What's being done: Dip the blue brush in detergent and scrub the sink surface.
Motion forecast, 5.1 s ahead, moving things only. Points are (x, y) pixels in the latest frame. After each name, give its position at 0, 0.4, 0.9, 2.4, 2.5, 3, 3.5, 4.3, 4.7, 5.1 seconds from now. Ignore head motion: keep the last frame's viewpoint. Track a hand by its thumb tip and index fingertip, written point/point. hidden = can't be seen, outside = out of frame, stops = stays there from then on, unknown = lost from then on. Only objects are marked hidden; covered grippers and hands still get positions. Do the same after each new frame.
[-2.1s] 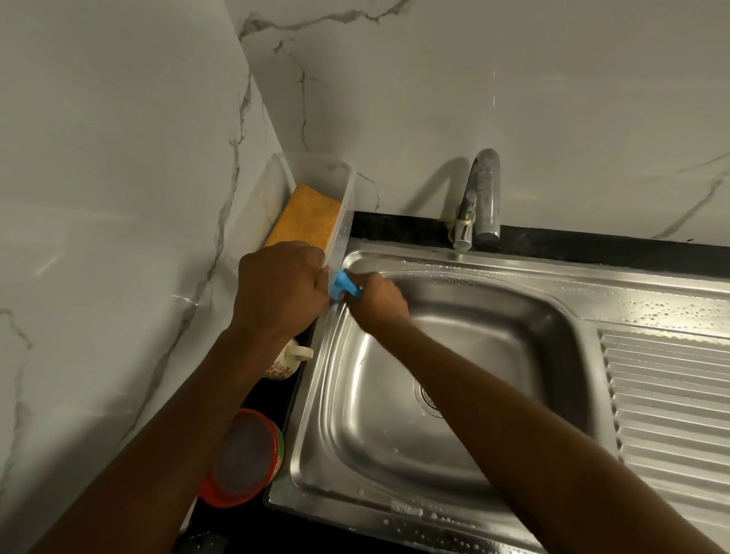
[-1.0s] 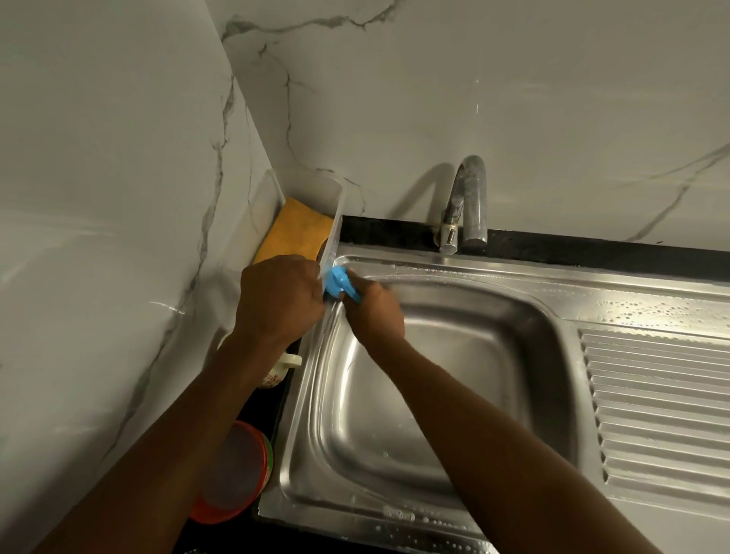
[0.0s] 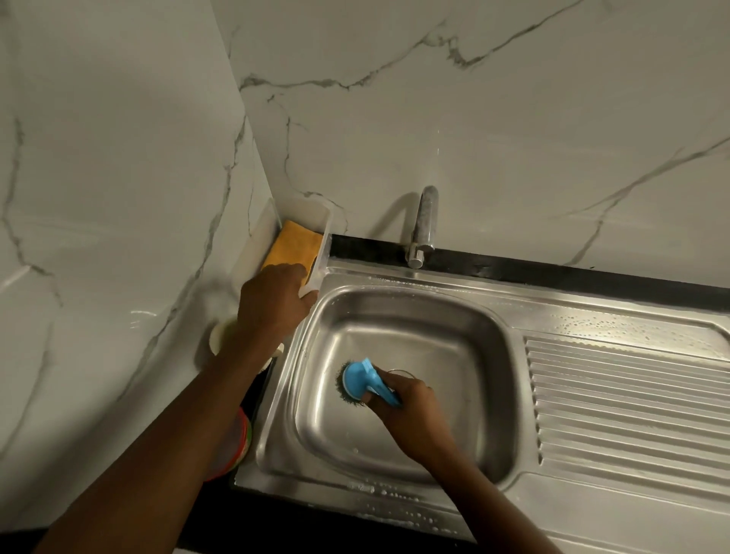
blue scrub brush: (365, 380) (363, 415) (228, 449) (281, 390) (271, 431) (272, 429) (287, 414) (306, 350) (289, 412) (330, 451)
left hand: (316, 290)/(300, 275) (281, 363)/(272, 366) (147, 482)/(150, 476) (205, 454)/(204, 449) (208, 451)/(207, 452) (219, 442)/(215, 456) (222, 449)/(218, 457) (226, 444)/(227, 448) (218, 457)/(217, 450) (218, 461)/(216, 458)
right hand: (364, 393)/(363, 370) (367, 428)/(360, 407) (231, 449)/(232, 419) (283, 402)/(286, 376) (274, 441)/(273, 404) (278, 438)/(276, 402) (289, 426)/(292, 393) (300, 358)/(309, 342) (286, 423)/(292, 401) (332, 466)/(332, 440)

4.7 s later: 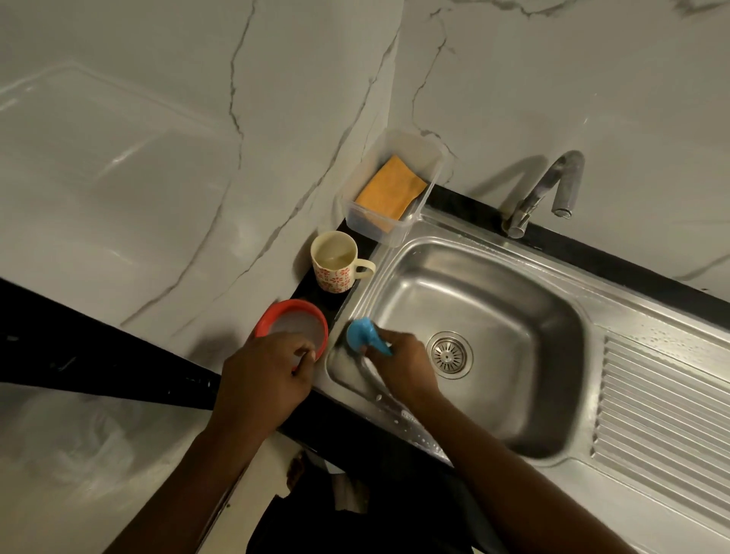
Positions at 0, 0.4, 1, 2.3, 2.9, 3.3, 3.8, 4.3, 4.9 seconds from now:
blue scrub brush: (365, 336) (395, 381) (380, 380) (444, 417) (425, 386) (380, 348) (373, 346) (371, 349) (380, 337)
left hand: (311, 351)/(309, 345) (311, 354)/(308, 352) (314, 359)/(312, 357) (368, 365)/(372, 362) (381, 385)/(380, 381) (373, 364)/(375, 358) (370, 342)/(373, 338) (371, 339)/(376, 337) (369, 344)/(372, 343)
right hand: (362, 344)/(368, 327) (396, 394)/(396, 373) (379, 390)/(381, 367) (441, 431)/(445, 408) (438, 386)/(435, 395) (385, 341)/(388, 347) (379, 338)/(380, 356) (376, 353)/(371, 359) (381, 330)/(384, 344)

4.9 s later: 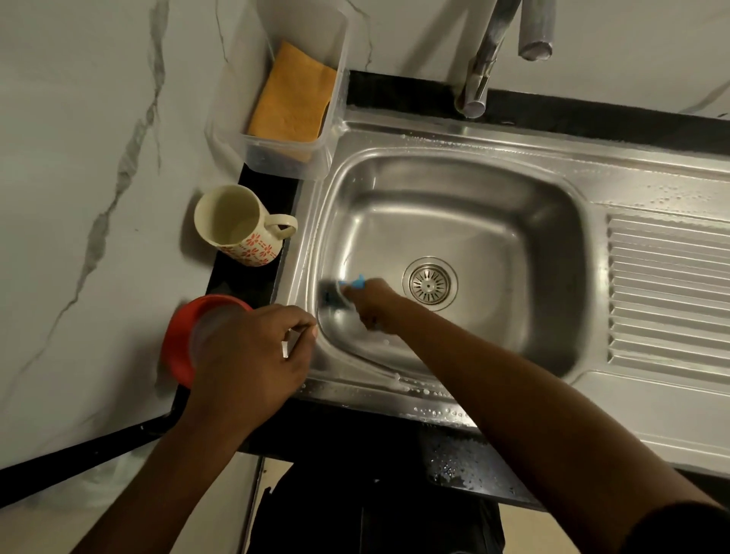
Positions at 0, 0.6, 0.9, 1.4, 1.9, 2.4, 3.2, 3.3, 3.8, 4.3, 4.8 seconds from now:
blue scrub brush: (344, 291) (348, 300) (348, 273) (343, 316) (355, 327) (410, 349) (419, 349) (479, 358) (432, 349) (389, 337) (451, 356)
left hand: (312, 329)/(317, 325) (317, 333)/(322, 329) (320, 336)/(322, 329) (330, 337)/(332, 329) (341, 336)/(343, 331) (336, 334)/(339, 330) (356, 324)/(360, 323) (355, 322)/(358, 319) (365, 336)/(370, 334) (370, 347)/(374, 344) (379, 360)/(384, 356)
right hand: (343, 284)/(352, 297) (344, 301)/(358, 295) (348, 268)/(360, 276) (347, 311)/(354, 322) (351, 323)/(363, 330) (402, 345)/(420, 348) (417, 343)/(433, 344) (470, 357)/(491, 355) (424, 350)/(444, 348) (388, 350)/(406, 338) (446, 357)/(468, 350)

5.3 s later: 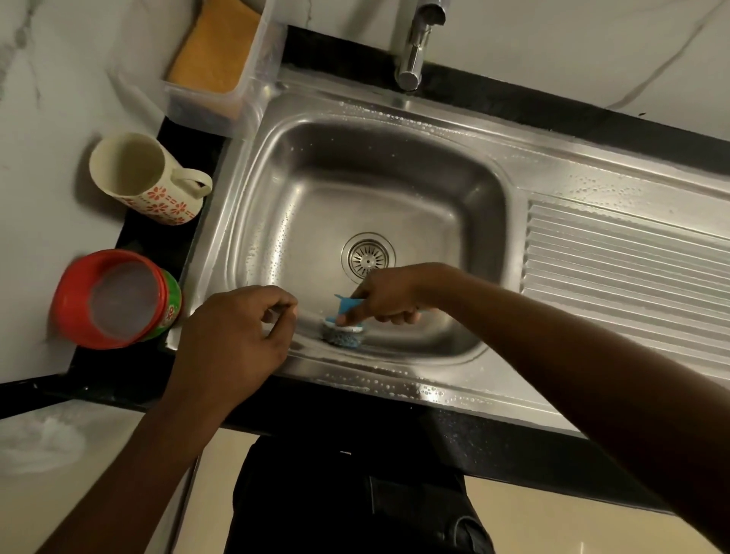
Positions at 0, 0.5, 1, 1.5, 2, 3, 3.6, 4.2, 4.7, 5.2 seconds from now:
blue scrub brush: (346, 321) (411, 322) (369, 322) (431, 272) (420, 325) (95, 291) (93, 283) (387, 182) (433, 194) (425, 191)
left hand: (294, 310)/(297, 304) (295, 303)/(298, 301) (298, 312)/(299, 310) (289, 313)/(292, 314) (290, 325)/(294, 324) (165, 359)/(163, 370) (165, 350)/(170, 359) (290, 286)/(291, 288) (324, 286)/(324, 287) (319, 287)/(319, 287)
right hand: (342, 322)/(361, 325) (416, 331)/(421, 320) (367, 331)/(387, 321) (443, 269)/(440, 261) (423, 335)/(432, 319) (108, 292)/(76, 259) (102, 282)/(77, 252) (397, 192)/(389, 155) (435, 193)/(451, 188) (429, 196)/(435, 186)

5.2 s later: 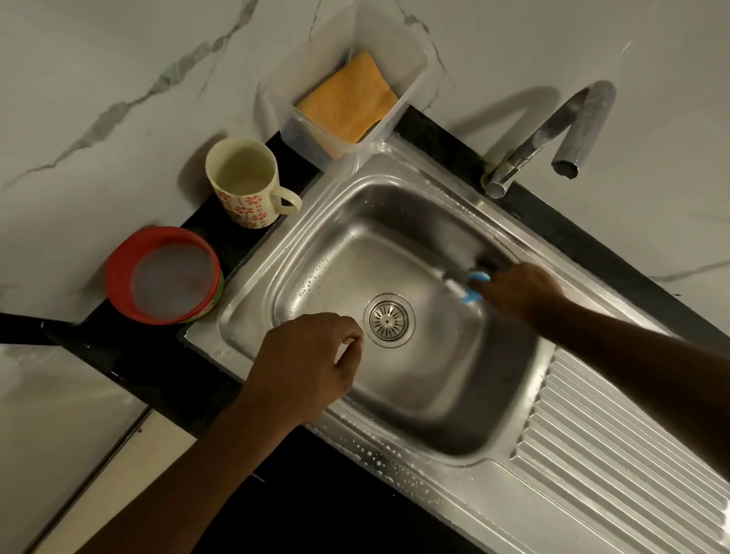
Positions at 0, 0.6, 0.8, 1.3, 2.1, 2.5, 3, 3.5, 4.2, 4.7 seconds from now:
blue scrub brush: (472, 286) (452, 283) (415, 252) (439, 278) (436, 274) (382, 229) (484, 317) (479, 316) (485, 372) (495, 394)
left hand: (359, 342)/(358, 340) (344, 350)/(345, 352) (344, 353)/(342, 357) (348, 356)/(347, 357) (354, 360)/(354, 362) (341, 364)/(339, 371) (369, 364)/(369, 367) (370, 379)/(371, 383) (369, 381)/(370, 383) (376, 393)/(375, 395)
right hand: (476, 292)/(482, 284) (452, 292)/(465, 280) (428, 265)/(419, 246) (450, 296)/(439, 268) (444, 287)/(444, 257) (399, 234)/(380, 210) (494, 323)/(497, 309) (491, 320)/(497, 309) (487, 377)/(498, 362) (497, 399)/(518, 383)

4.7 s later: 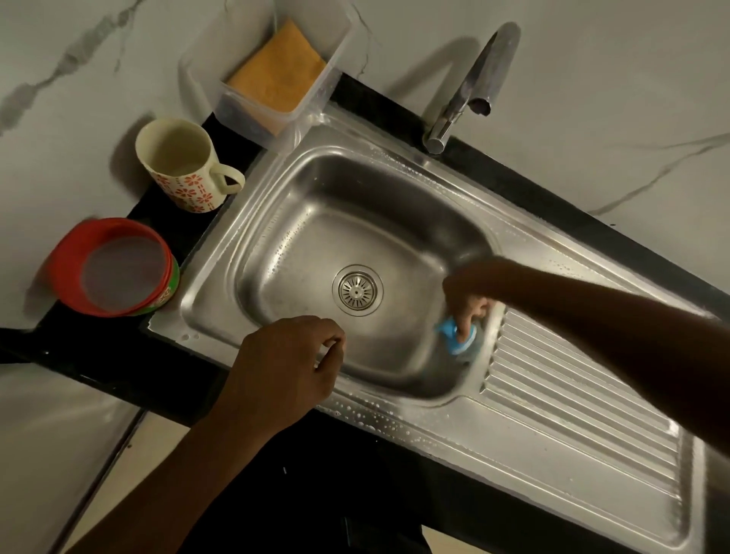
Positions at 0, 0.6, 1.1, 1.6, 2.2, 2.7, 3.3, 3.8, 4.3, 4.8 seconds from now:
blue scrub brush: (459, 336) (461, 320) (409, 361) (406, 355) (274, 267) (88, 264) (119, 248) (323, 304) (377, 245) (355, 229)
left hand: (341, 345)/(341, 347) (346, 357)/(346, 360) (343, 367)/(343, 371) (302, 361)/(301, 362) (210, 339)/(212, 337) (130, 344)/(128, 354) (140, 336)/(139, 348) (230, 320)/(231, 325) (274, 303)/(273, 312) (276, 298)/(276, 307)
right hand: (461, 340)/(478, 321) (464, 325)/(479, 308) (416, 373)/(423, 347) (413, 353)/(412, 337) (276, 272)/(274, 248) (89, 262)/(89, 227) (117, 242)/(123, 227) (320, 312)/(324, 294) (371, 251)/(385, 243) (351, 237)/(365, 219)

